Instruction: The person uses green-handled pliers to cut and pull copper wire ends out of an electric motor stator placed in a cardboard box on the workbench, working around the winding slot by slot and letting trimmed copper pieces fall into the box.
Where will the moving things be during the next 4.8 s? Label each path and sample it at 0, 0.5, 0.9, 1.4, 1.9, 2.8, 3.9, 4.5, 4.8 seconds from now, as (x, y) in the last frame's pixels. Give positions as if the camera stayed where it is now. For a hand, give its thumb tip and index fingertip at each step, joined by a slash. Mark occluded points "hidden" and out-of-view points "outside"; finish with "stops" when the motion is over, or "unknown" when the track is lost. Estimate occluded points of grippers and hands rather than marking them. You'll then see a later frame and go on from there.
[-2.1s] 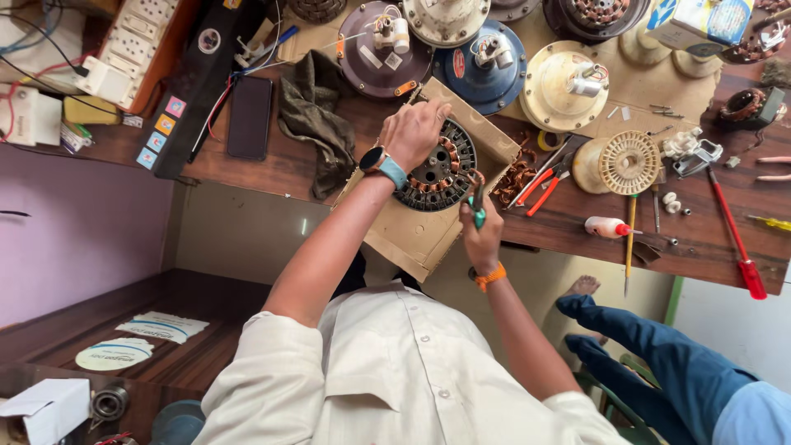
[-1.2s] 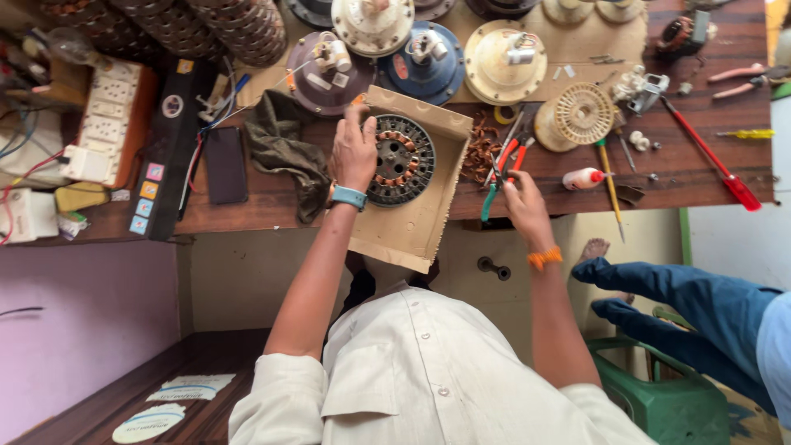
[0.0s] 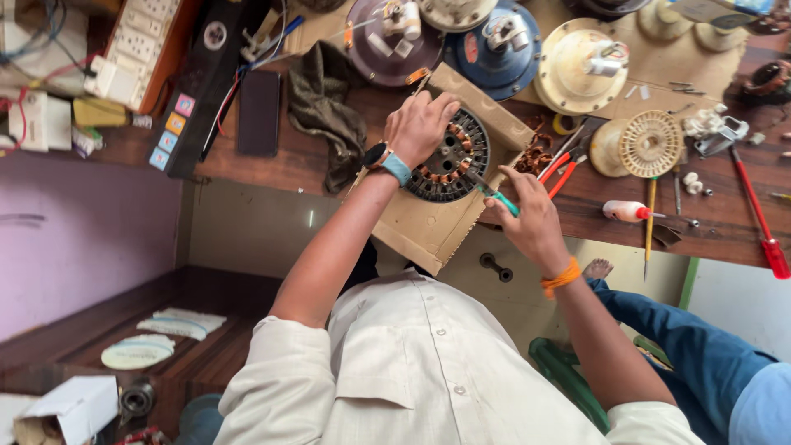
green-handled pliers: (493, 194) (479, 196) (548, 195) (535, 202) (483, 199) (476, 194) (521, 204) (479, 203) (485, 206)
left hand: (456, 104)/(452, 101) (451, 104)/(443, 107) (454, 102)/(441, 103) (443, 121)/(435, 90) (438, 99)/(432, 97) (440, 97)/(440, 96) (427, 106)/(415, 79) (442, 95)/(436, 103) (443, 92)/(442, 94)
right hand: (484, 203)/(495, 171) (473, 194)/(476, 185) (538, 197)/(548, 196) (544, 213)/(552, 194) (486, 212)/(483, 184) (485, 213)/(485, 192) (532, 216)/(535, 200) (486, 223)/(486, 194) (487, 217)/(491, 194)

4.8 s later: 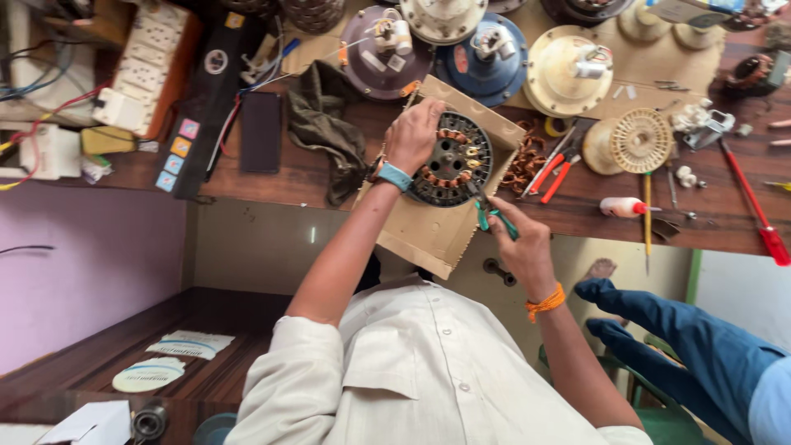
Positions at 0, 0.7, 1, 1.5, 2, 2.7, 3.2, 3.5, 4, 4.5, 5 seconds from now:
green-handled pliers: (487, 209) (481, 206) (540, 207) (533, 203) (474, 215) (471, 218) (472, 221) (468, 214) (539, 196) (501, 225) (476, 219)
round motor stator with copper windings: (449, 159) (450, 158) (448, 158) (445, 159) (432, 156) (424, 158) (443, 162) stops
left hand: (439, 101)/(439, 104) (436, 94)/(433, 106) (436, 98)/(437, 109) (439, 115)/(429, 77) (413, 119)/(398, 81) (398, 110)/(408, 110) (426, 123)/(421, 116) (430, 120)/(423, 114) (422, 119)/(409, 91) (418, 122)/(419, 112) (433, 117)/(445, 115)
right hand: (490, 219)/(492, 196) (480, 210)/(484, 194) (529, 208)/(535, 206) (542, 212)/(545, 195) (472, 239)/(471, 201) (462, 228)/(480, 202) (471, 235)/(480, 219) (472, 222)/(481, 202) (529, 202)/(535, 205) (507, 238)/(513, 214) (471, 222)/(483, 199)

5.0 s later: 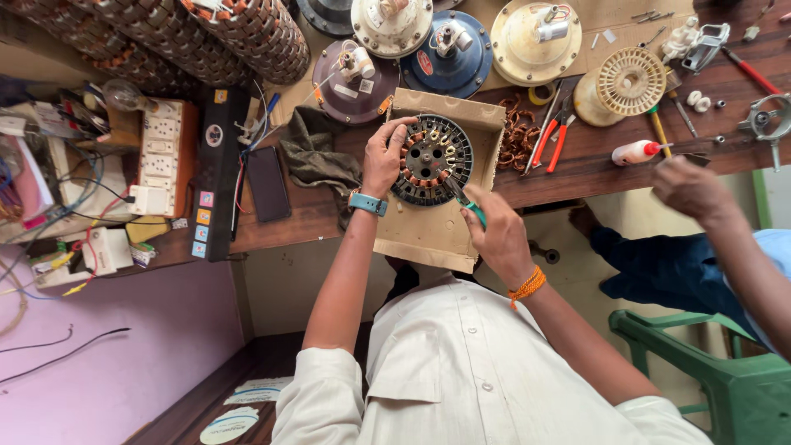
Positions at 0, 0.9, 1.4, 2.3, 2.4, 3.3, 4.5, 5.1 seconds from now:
green-handled pliers: (468, 205) (514, 198) (535, 165) (470, 204) (470, 204) (471, 215) (457, 204) (459, 205)
round motor stator with copper windings: (428, 159) (431, 158) (430, 159) (434, 159) (433, 158) (431, 158) (411, 159) (411, 159)
left hand: (405, 125)/(415, 119) (406, 126)/(413, 123) (394, 135)/(393, 128) (407, 124)/(412, 124) (407, 123)/(412, 123) (406, 120)/(409, 119) (386, 121)/(391, 121) (387, 121)/(391, 121)
right hand: (464, 209)/(469, 184) (500, 203)/(501, 198) (545, 168)/(549, 156) (477, 214)/(474, 193) (476, 213)/(473, 193) (466, 224)/(468, 215) (453, 221)/(453, 208) (456, 224)/(454, 209)

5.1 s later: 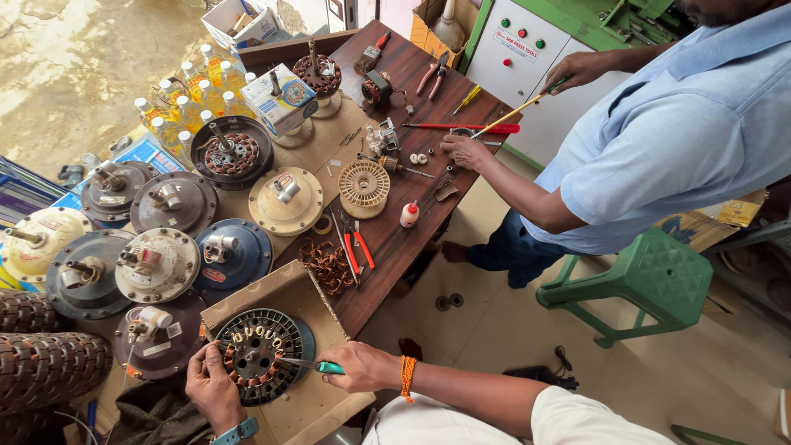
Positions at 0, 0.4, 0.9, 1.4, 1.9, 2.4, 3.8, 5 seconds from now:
right hand: (329, 381)/(320, 368) (339, 378)/(313, 347) (342, 376)/(312, 340) (326, 391)/(309, 352) outside (383, 277)/(364, 274) (326, 387)/(318, 377) (344, 361)/(320, 349)

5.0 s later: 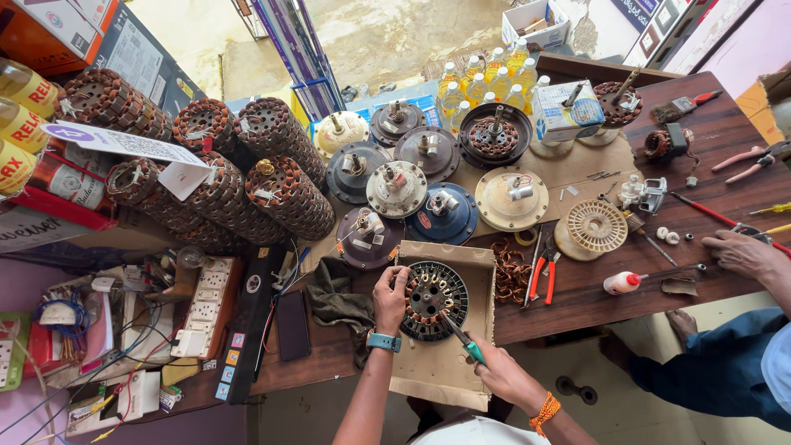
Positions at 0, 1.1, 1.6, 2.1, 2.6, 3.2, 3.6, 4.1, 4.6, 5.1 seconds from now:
green-handled pliers: (467, 342) (467, 344) (537, 346) (524, 336) (523, 349) (527, 350) (523, 354) stops
right hand: (480, 365)/(466, 339) (467, 346)/(469, 336) (522, 342)/(533, 353) (527, 342)/(528, 328) (526, 356)/(530, 340) (525, 355)/(529, 339) (522, 360)/(530, 342) stops

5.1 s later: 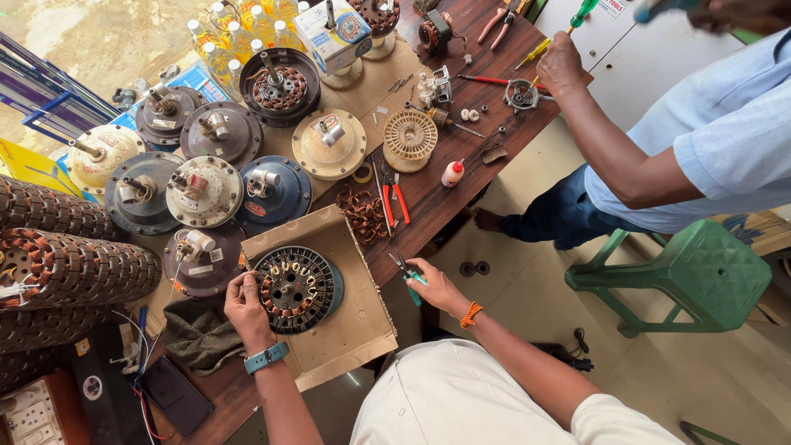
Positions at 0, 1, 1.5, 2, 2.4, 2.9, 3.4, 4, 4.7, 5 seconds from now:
green-handled pliers: (409, 276) (406, 276) (407, 279) (407, 281) (407, 280) (409, 281) (404, 276) (375, 301) (344, 295) (350, 296)
left hand: (248, 276)/(254, 275) (247, 277)/(252, 274) (247, 278)/(253, 277) (249, 280)/(254, 278) (249, 279)/(254, 277) (247, 279)/(254, 276) (258, 276)/(263, 274) (257, 287)/(228, 288) (255, 270)/(259, 264) (258, 271)/(259, 261)
right hand: (409, 281)/(408, 263) (407, 283)/(406, 264) (407, 285)/(405, 267) (407, 288)/(406, 270) (407, 287)/(405, 269) (409, 289)/(407, 271) (414, 281)/(409, 264) (382, 306)/(372, 286) (353, 302)/(340, 288) (354, 307)/(338, 286)

